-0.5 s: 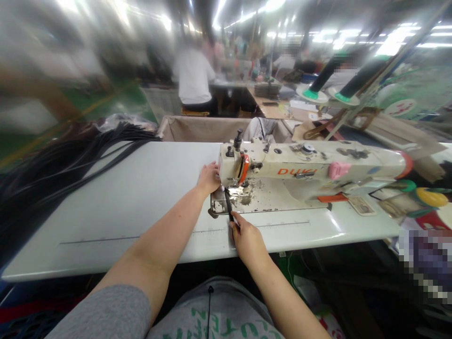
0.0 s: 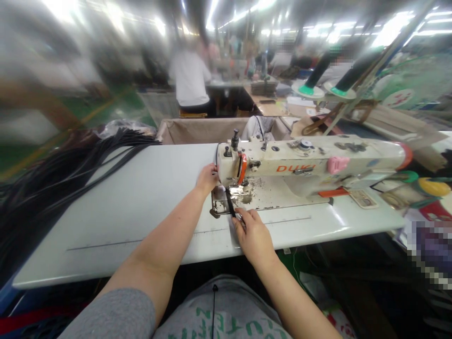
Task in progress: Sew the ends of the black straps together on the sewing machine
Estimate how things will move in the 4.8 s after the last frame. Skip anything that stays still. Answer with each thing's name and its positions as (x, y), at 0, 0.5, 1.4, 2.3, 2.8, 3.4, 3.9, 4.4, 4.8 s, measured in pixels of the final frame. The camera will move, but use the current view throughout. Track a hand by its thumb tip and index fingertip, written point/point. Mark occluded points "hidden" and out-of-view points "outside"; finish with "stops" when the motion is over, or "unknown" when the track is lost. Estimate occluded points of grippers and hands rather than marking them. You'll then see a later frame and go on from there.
black strap: (216, 156) (194, 161) (164, 180) (125, 182) (6, 266) hidden hidden hidden hidden
black strap: (231, 206) (231, 206) (232, 217) (227, 201) (223, 195) (226, 200) (229, 205) (230, 208) (230, 213)
small thread snips: (239, 219) (233, 222) (195, 216) (235, 223) (237, 221) (237, 226) (235, 226) (235, 229) (245, 227)
left hand: (222, 172)/(222, 172) (202, 178)/(196, 184) (177, 223)/(175, 220) (72, 227)/(81, 219) outside outside (136, 211)/(141, 204) (225, 217)/(232, 207) (234, 223)/(230, 204)
right hand: (237, 219)/(235, 209) (231, 223)/(228, 222) (196, 212)/(196, 225) (237, 224)/(235, 210) (233, 222)/(234, 208) (234, 222)/(235, 209) (236, 224)/(235, 210) (234, 226)/(235, 211) (239, 223)/(237, 218)

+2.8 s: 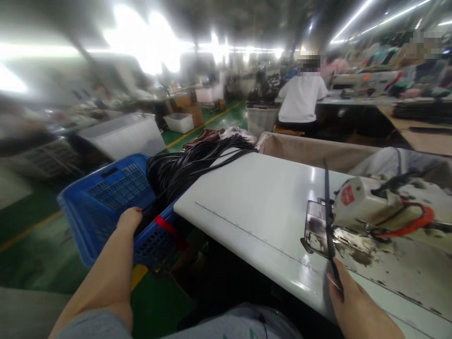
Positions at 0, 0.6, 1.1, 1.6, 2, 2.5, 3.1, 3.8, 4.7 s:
black strap: (330, 235) (331, 243) (334, 252) (336, 257) (337, 263) (334, 242) (333, 231) (330, 223) (313, 184)
small thread snips: (336, 278) (334, 283) (329, 281) (331, 287) (352, 296) (357, 302) (358, 303) (360, 306) (363, 311)
left hand: (142, 212)/(143, 212) (155, 203)/(152, 198) (237, 202)/(239, 198) (319, 261)/(333, 256) (332, 278)/(329, 249) (330, 271)/(330, 254) (330, 267)/(327, 244) (326, 250)/(329, 239) (321, 224)/(321, 222)
right hand: (330, 274)/(333, 258) (332, 276)/(334, 260) (334, 281)/(334, 261) (332, 281)/(334, 263) (343, 284)/(337, 275) (346, 286)/(339, 282) (348, 288)/(339, 284) (351, 291)/(341, 288) (356, 296)/(344, 291)

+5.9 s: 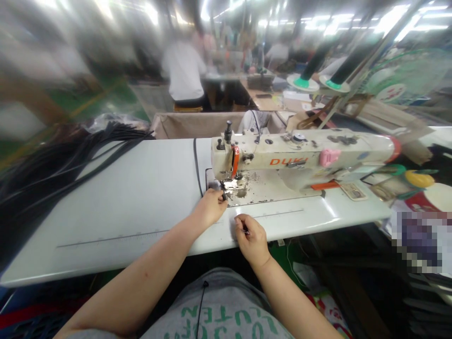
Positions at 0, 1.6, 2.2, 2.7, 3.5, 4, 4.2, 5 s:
black strap: (196, 168) (178, 194) (218, 233) (221, 232) (232, 228) (234, 223) (234, 220) (223, 188)
black strap: hidden outside (392, 286) (387, 282) (326, 233) (304, 223) (299, 219) (270, 219)
small thread snips: (244, 227) outside (357, 286) (330, 269) hidden hidden hidden (283, 237)
left hand: (224, 201)/(224, 199) (225, 217)/(225, 212) (224, 217)/(224, 209) (225, 217)/(225, 209) (224, 213)/(230, 208) stops
right hand: (239, 221)/(234, 222) (425, 270)/(414, 267) (349, 268)/(341, 270) (321, 254)/(316, 260) (305, 235)/(302, 236) (290, 233)/(291, 236) (287, 234)/(286, 236) (267, 230)/(269, 222)

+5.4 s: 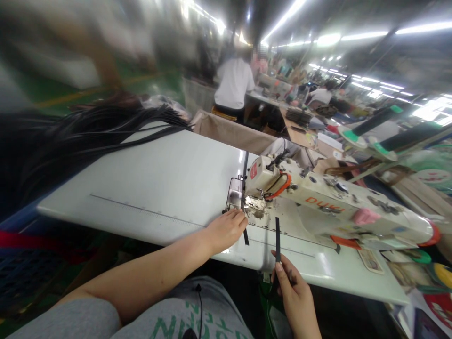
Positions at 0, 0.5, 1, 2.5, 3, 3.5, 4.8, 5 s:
black strap: (244, 184) (244, 175) (246, 170) hidden hidden (245, 163) (199, 169) (194, 171)
black strap: (278, 250) (273, 248) (276, 248) (259, 223) (257, 220) (260, 216) (256, 226) (256, 226)
small thread snips: (287, 273) (283, 273) (278, 272) (247, 241) (245, 236) (247, 232) (212, 210) (206, 213)
left hand: (241, 225)/(245, 221) (244, 227)/(244, 223) (239, 214)/(243, 209) unknown
right hand: (276, 262)/(273, 252) (271, 261)/(268, 252) (269, 262)/(264, 253) (244, 241)/(242, 225) (243, 234)/(242, 222) (245, 231)/(244, 219) (215, 208)/(209, 219) (208, 210)/(203, 221)

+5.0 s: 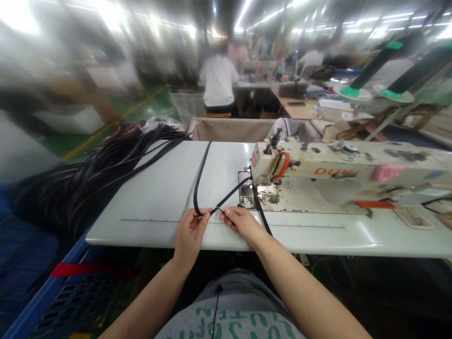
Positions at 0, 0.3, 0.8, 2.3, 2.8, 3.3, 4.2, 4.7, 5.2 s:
black strap: (261, 213) (261, 213) (257, 201) (248, 201) (258, 201) (261, 205) (248, 186) (252, 180) (254, 179)
small thread snips: (221, 211) (242, 214) (260, 228) (263, 225) (261, 229) (263, 231) (276, 229) (277, 231) (279, 232)
left hand: (209, 215)/(206, 213) (203, 216)/(202, 216) (187, 208)/(189, 206) unknown
right hand: (221, 208)/(221, 219) (233, 215)/(237, 216) (262, 226)/(259, 212) (260, 222)/(261, 210) (261, 225)/(261, 212) (261, 226)/(261, 212) (269, 224)/(266, 221) stops

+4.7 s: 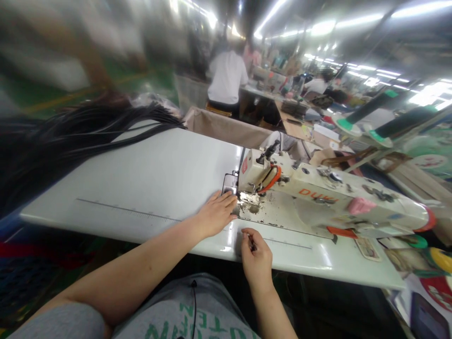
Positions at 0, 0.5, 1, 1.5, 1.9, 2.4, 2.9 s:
black strap: (238, 186) (236, 185) (234, 158) (222, 157) (213, 162) (217, 169) (207, 175)
small thread snips: (251, 242) (252, 243) (254, 246) (253, 245) (253, 246) (253, 245) (258, 253)
left hand: (236, 215)/(239, 201) (232, 200)/(236, 196) (237, 188)/(242, 185) (232, 192)/(232, 191) (229, 198)/(231, 197) (234, 209)/(234, 208) (232, 226)/(234, 220)
right hand: (246, 234)/(241, 232) (247, 235)/(242, 233) (248, 237)/(243, 235) (249, 238)/(243, 236) (248, 240)/(243, 236) (248, 240)/(243, 236) (255, 246)/(248, 246)

